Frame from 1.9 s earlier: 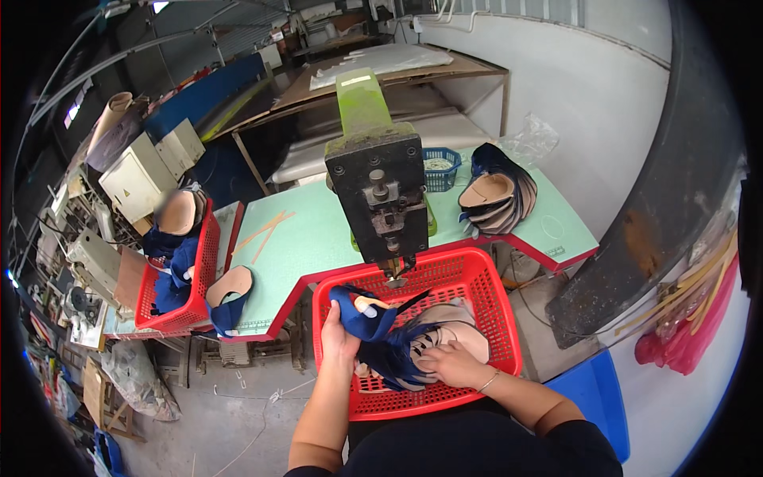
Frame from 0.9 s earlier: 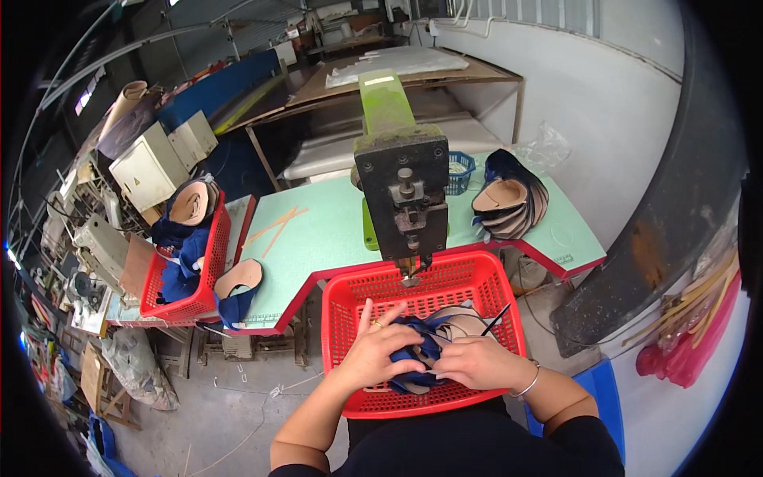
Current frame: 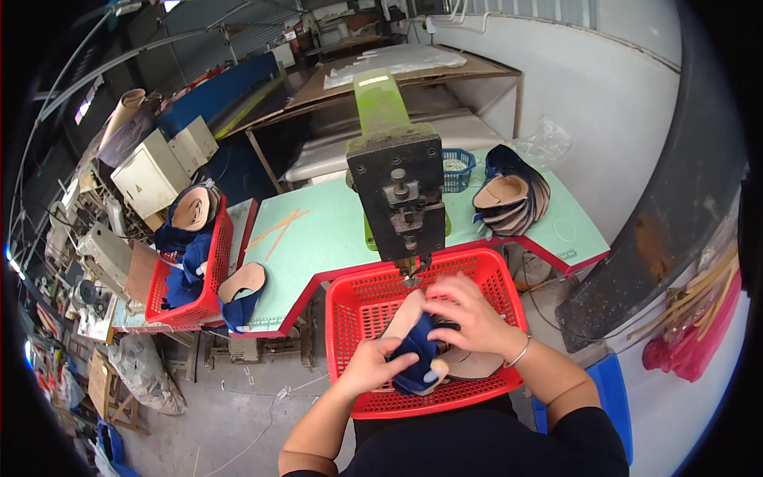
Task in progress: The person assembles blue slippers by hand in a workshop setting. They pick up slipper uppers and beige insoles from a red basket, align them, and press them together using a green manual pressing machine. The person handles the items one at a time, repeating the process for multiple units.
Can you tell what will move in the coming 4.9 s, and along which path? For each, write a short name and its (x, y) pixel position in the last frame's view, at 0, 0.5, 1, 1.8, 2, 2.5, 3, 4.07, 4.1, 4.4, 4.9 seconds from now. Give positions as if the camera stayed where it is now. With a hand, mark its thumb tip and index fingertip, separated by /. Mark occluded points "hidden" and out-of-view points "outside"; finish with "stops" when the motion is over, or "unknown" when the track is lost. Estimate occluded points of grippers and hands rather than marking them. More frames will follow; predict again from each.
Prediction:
blue slipper upper with beige lining: (414, 342) (393, 342) (350, 353) (307, 343) (308, 347) (413, 354) (373, 359) (425, 348) (424, 346) (435, 333) (450, 295)
stack of blue slipper uppers: (459, 358) (459, 358) (459, 358) (426, 330) (425, 340) (422, 352) stops
left hand: (411, 356)/(411, 352) (399, 363)/(376, 342) (348, 368)/(338, 362) (303, 357)/(300, 344) (299, 354)/(299, 342) (406, 357)/(401, 339) (350, 369)/(352, 358) (422, 347)/(414, 334) (422, 347)/(413, 336) (423, 329)/(415, 326) (428, 287)/(420, 302)
right hand: (435, 336)/(435, 312) (424, 364)/(423, 355) (368, 350)/(369, 345) (376, 370)/(370, 336) (408, 382)/(398, 354) (431, 331)/(425, 336) (506, 315)/(508, 305) (438, 326)/(434, 325) (435, 327)/(433, 327) (435, 299)/(436, 311) (463, 266)/(463, 272)

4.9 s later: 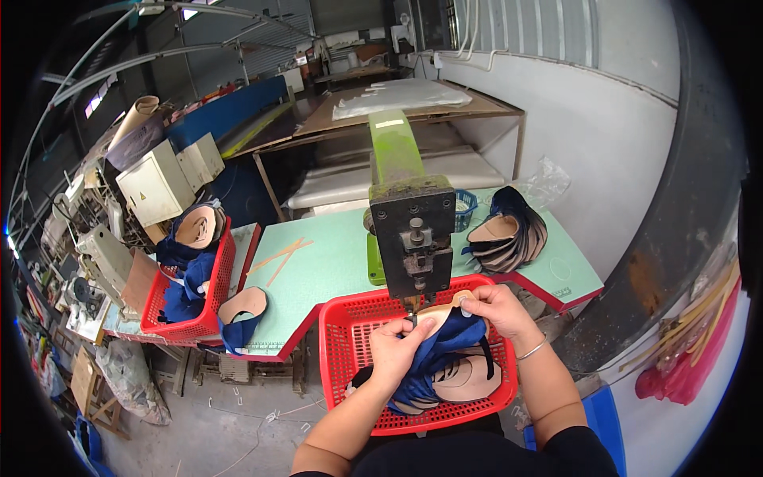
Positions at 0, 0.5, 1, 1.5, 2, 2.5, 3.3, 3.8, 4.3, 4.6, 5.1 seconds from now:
blue slipper upper with beige lining: (449, 330) (434, 333) (415, 334) (397, 332) (391, 326) (388, 330) (409, 348) (411, 352) (439, 343) stops
left hand: (429, 322)/(420, 336) (410, 326)/(401, 342) (386, 328)/(383, 338) (381, 307)/(374, 320) (389, 295)/(388, 301) (384, 300)/(382, 309) (379, 329)/(380, 341) (385, 346)/(389, 352) (421, 325)/(423, 326) (420, 323)/(422, 326) (413, 324)/(414, 327)
right hand: (464, 303)/(463, 309) (445, 304)/(447, 308) (425, 309)/(419, 300) (426, 314)/(422, 309) (427, 318)/(428, 319) (423, 319)/(428, 321) (426, 313)/(438, 308) (426, 326)/(424, 325) (431, 316)/(434, 312) stops

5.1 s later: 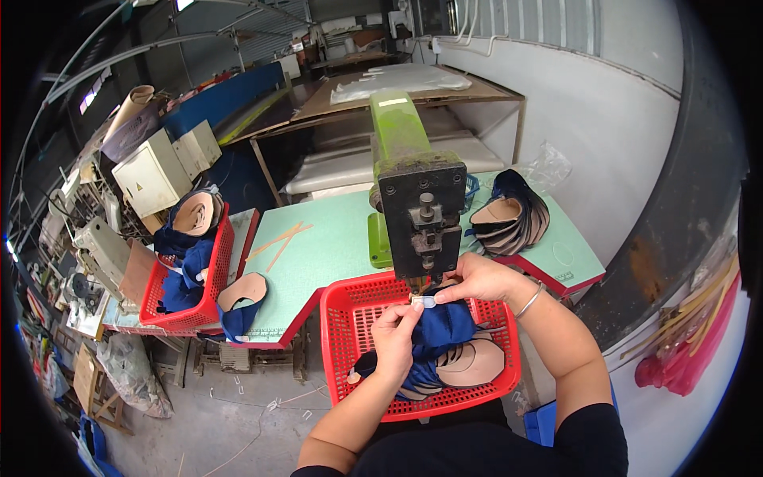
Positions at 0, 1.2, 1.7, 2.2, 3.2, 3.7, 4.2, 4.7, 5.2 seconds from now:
blue slipper upper with beige lining: (444, 324) (432, 325) (431, 326) (433, 323) (426, 346) (440, 358) (442, 332) (452, 327) (453, 315)
left hand: (419, 307)/(419, 310) (413, 309)/(411, 308) (398, 317)/(397, 317) (419, 316)/(417, 314) (407, 346)/(406, 347) (420, 343)/(422, 340) (431, 307)/(429, 310) (424, 308)/(425, 311) (409, 307)/(410, 311)
right hand: (439, 302)/(439, 291) (450, 308)/(450, 301) (435, 308)/(441, 301) (429, 313)/(428, 284) (442, 344)/(442, 332) (448, 347)/(445, 345) (459, 318)/(455, 318) (461, 309)/(455, 304) (450, 300)/(448, 294)

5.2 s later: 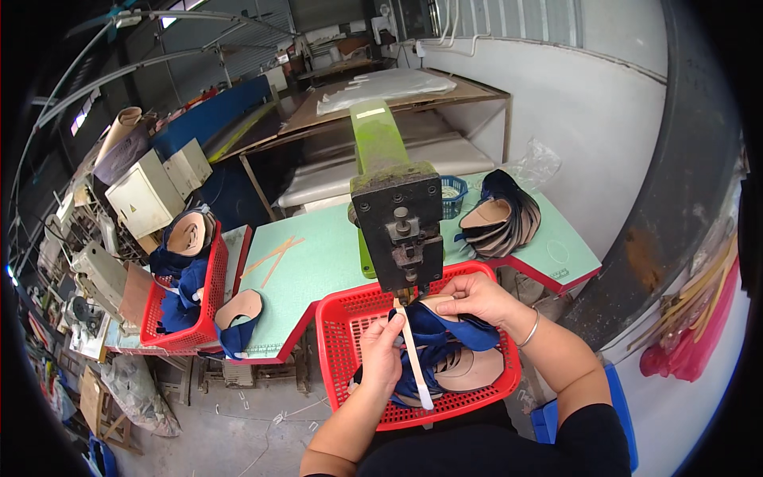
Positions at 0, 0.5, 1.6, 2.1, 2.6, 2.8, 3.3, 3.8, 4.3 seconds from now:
blue slipper upper with beige lining: (444, 322) (435, 321) (378, 339) (375, 346) (397, 386) (401, 395) (221, 274) (251, 309) (236, 262)
left hand: (399, 317)/(401, 321) (394, 319)/(394, 320) (378, 374)/(380, 375) (371, 381)/(375, 378) (360, 355)/(351, 337) (385, 382)/(390, 355) (218, 299)/(211, 300) (253, 350)/(245, 324) (246, 308)/(238, 296)
right hand: (439, 307)/(438, 301) (433, 311)/(434, 303) (415, 359)/(424, 321) (409, 368)/(406, 329) (418, 358)/(406, 362) (415, 351)/(401, 365) (426, 359)/(415, 364) (438, 360)/(429, 366) (434, 365)/(424, 369)

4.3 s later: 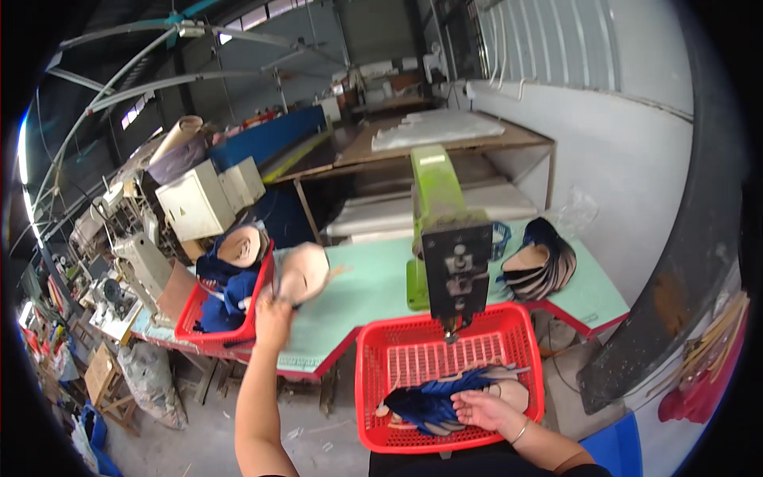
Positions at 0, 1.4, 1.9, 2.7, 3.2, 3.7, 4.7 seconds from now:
blue slipper upper with beige lining: (299, 274) (313, 308) stops
blue slipper upper with beige lining: hidden hidden hidden hidden (487, 390) (448, 391) (546, 354)
stack of blue slipper uppers: (448, 401) (448, 401) (448, 401) (448, 401) (448, 401) (448, 401) (450, 382)
left hand: (298, 318)/(292, 305) (406, 469)/(449, 447) outside/(219, 442) (442, 398)/(445, 392) (477, 410)/(480, 396) (449, 398)/(424, 379) (445, 417)/(451, 396)
right hand: (467, 396)/(457, 399) (616, 376)/(647, 330) (618, 378)/(636, 352) (467, 423)/(473, 406) (501, 393)/(488, 387) (474, 411)/(474, 405) (566, 370)/(565, 364)

